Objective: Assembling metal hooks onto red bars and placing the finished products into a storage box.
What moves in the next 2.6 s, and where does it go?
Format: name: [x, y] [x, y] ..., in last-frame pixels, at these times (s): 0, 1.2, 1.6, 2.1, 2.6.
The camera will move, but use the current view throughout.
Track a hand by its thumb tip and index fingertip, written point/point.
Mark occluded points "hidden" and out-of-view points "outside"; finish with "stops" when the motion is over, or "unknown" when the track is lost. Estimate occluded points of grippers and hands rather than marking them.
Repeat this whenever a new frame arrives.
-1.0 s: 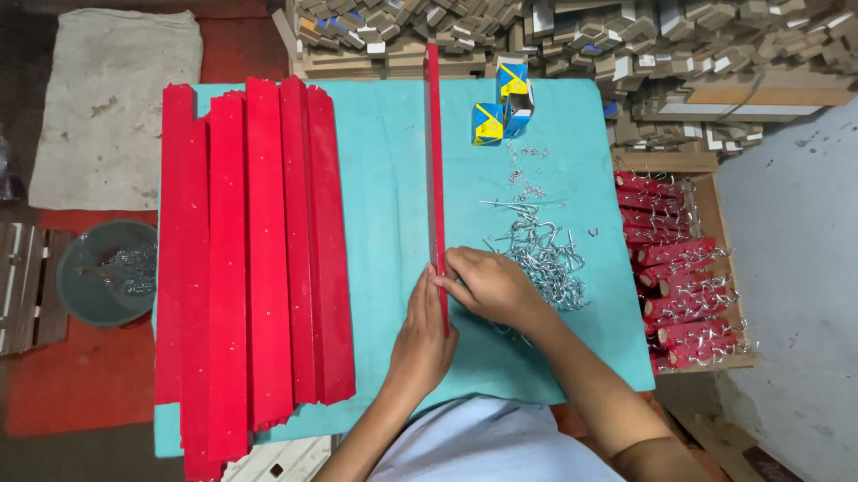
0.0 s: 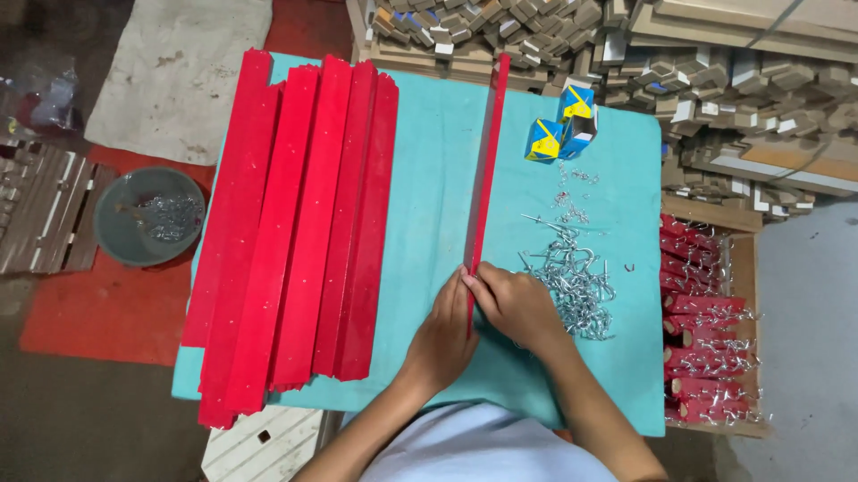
right hand: [466, 281]/[482, 290] [471, 288]/[475, 272] [464, 282]/[475, 277] [469, 275]/[473, 285] [487, 275]/[473, 278]

